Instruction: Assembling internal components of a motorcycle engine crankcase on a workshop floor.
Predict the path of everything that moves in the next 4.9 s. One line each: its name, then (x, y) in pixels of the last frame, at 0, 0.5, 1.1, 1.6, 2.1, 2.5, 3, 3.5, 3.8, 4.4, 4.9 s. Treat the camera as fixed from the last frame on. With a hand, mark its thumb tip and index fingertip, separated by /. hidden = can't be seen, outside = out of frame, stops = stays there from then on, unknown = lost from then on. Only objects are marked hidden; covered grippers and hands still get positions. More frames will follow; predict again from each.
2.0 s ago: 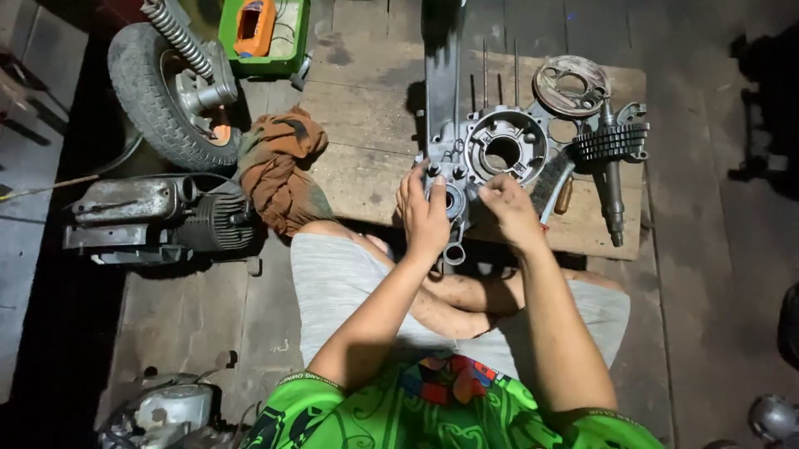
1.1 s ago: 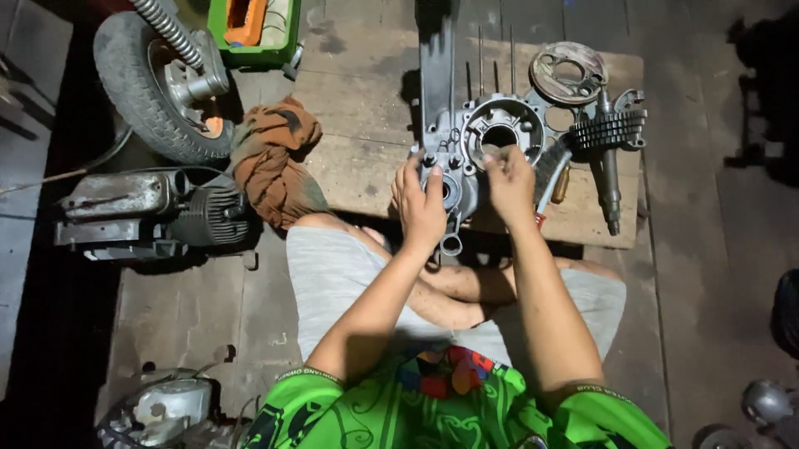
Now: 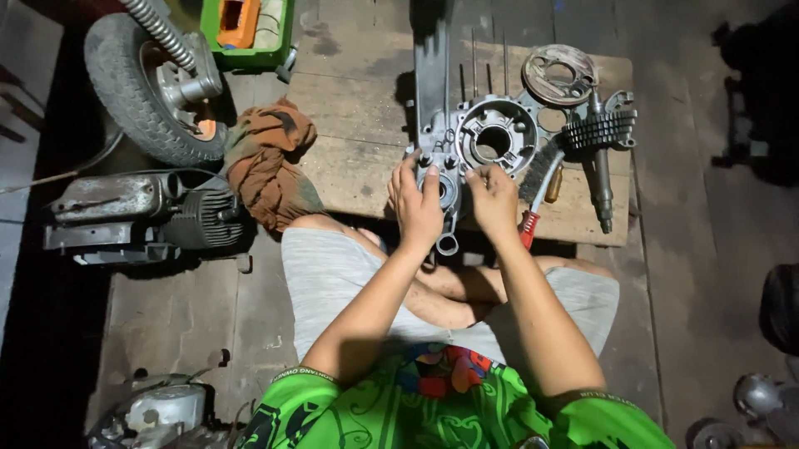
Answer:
small metal scraper blade: (471, 172) (466, 177) (469, 170) (467, 178) (467, 168) (565, 196) hidden hidden hidden hidden (556, 202)
left hand: (434, 171)/(419, 152) (435, 170)/(419, 153) (436, 172)/(421, 154) (437, 171)/(422, 152) (437, 171)/(421, 154) (456, 182)/(411, 155) (459, 185)/(409, 155) (458, 187)/(409, 153) (460, 185)/(411, 155) (461, 182)/(416, 142) (456, 177)/(452, 174)
right hand: (470, 173)/(471, 174) (467, 178)/(468, 179) (469, 172)/(471, 175) (468, 179)/(469, 174) (466, 167)/(469, 164) (565, 199)/(576, 194) (462, 151)/(449, 134) (489, 118)/(495, 121) (501, 153)/(506, 140) (498, 161)/(503, 146) (474, 171)/(483, 150)

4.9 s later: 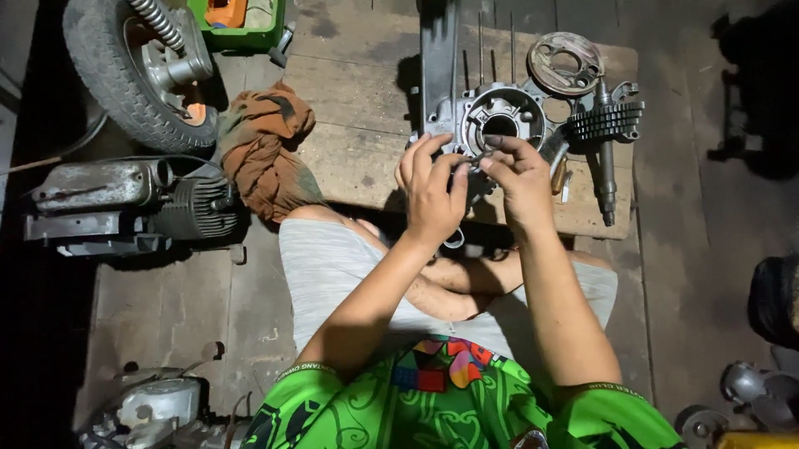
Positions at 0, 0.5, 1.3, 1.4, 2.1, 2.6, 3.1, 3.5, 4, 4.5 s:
grey metal crankcase half: (464, 130) (468, 128) (461, 134) (462, 133) (457, 127) (450, 129) (442, 127) stops
small metal scraper blade: (566, 193) (566, 193) (568, 189) (567, 183) (569, 165) (492, 117) (474, 85) (477, 80) (467, 78) (477, 84)
left hand: (468, 166)/(463, 164) (446, 156)/(444, 153) (420, 135)/(417, 133) (427, 133)/(419, 132) (441, 122)/(428, 122) (459, 82)/(461, 69) (459, 75)/(457, 78) (450, 67)/(448, 64) stops
right hand: (484, 161)/(494, 139) (456, 194)/(457, 167) (568, 194)/(579, 185) (563, 191)/(574, 187) (568, 170)/(583, 163) (494, 127)/(497, 109) (475, 89)/(486, 85) (479, 84)/(493, 81) (472, 83)/(479, 80) (481, 87)/(489, 83)

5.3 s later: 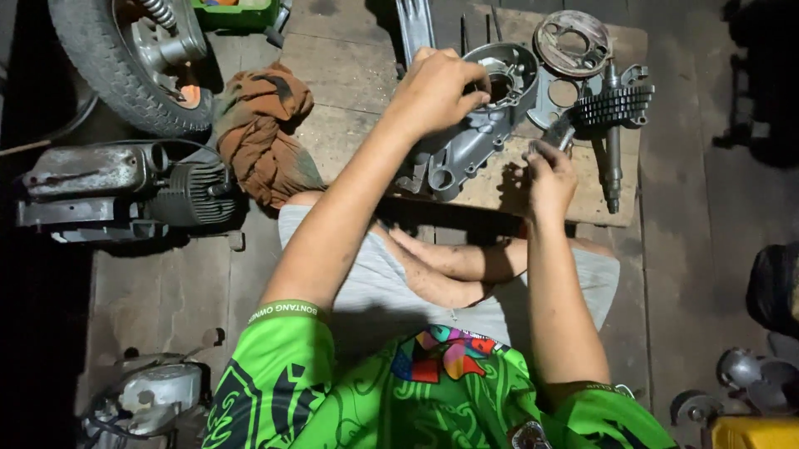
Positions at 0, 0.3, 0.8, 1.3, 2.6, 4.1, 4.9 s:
small metal scraper blade: (528, 150) (524, 149) (508, 166) (505, 149) (495, 162) (469, 139) (474, 140)
left hand: (490, 102)/(488, 91) (490, 98)/(484, 86) (486, 118)/(483, 106) (485, 116)/(482, 92) (467, 130)/(457, 114) (462, 124)/(457, 112) (454, 115)/(455, 112)
right hand: (532, 155)/(536, 140) (528, 154)/(532, 141) (511, 171)/(513, 161) (509, 153)/(514, 141) (502, 161)/(508, 150) (477, 163)/(475, 145) (482, 159)/(480, 144)

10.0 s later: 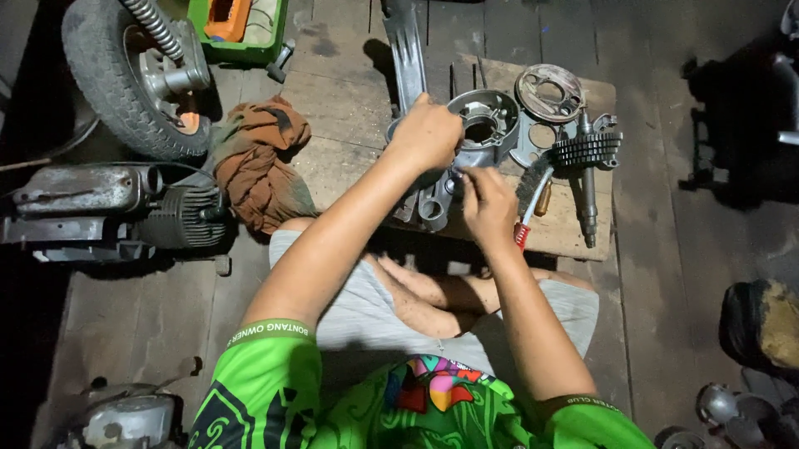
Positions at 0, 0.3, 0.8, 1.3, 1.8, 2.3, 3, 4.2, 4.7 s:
small metal scraper blade: (459, 172) (460, 176) (460, 169) (465, 176) (495, 176) (495, 175) (487, 180) (459, 175) (451, 187)
left hand: (447, 151)/(446, 144) (447, 153)/(447, 146) (448, 152)/(447, 147) (449, 152)/(446, 146) (464, 141)/(469, 129) (471, 142)/(473, 130) (462, 149)/(466, 132) (452, 155)/(448, 142) (449, 156)/(446, 137)
right hand: (465, 178)/(460, 174) (464, 181)/(460, 178) (465, 175)/(459, 171) (472, 177)/(467, 173) (503, 182)/(511, 170) (503, 179)/(511, 173) (492, 184)/(501, 176) (462, 186)/(462, 180) (454, 192)/(454, 186)

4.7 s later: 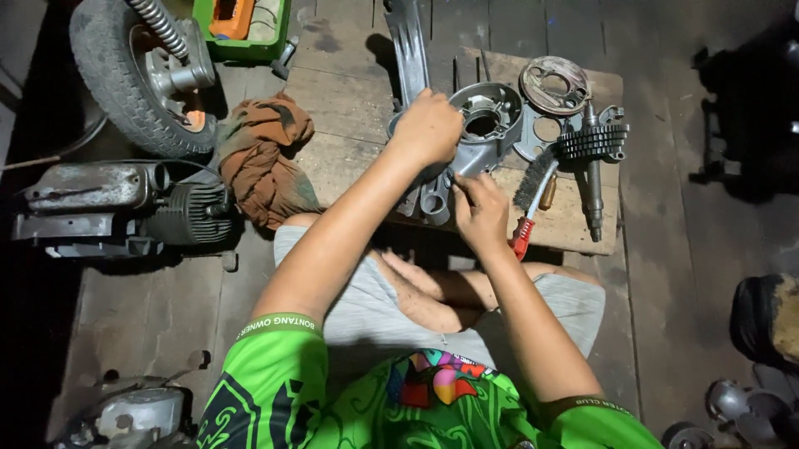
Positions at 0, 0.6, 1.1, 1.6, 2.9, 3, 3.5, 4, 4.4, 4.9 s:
small metal scraper blade: (452, 181) (452, 181) (450, 176) (461, 172) (451, 167) (450, 170) (449, 167) stops
right hand: (455, 187)/(454, 180) (455, 185)/(455, 179) (449, 180)/(449, 176) (465, 175)/(463, 173) (455, 169)/(468, 183) (454, 172)/(463, 184) (453, 169)/(463, 179) stops

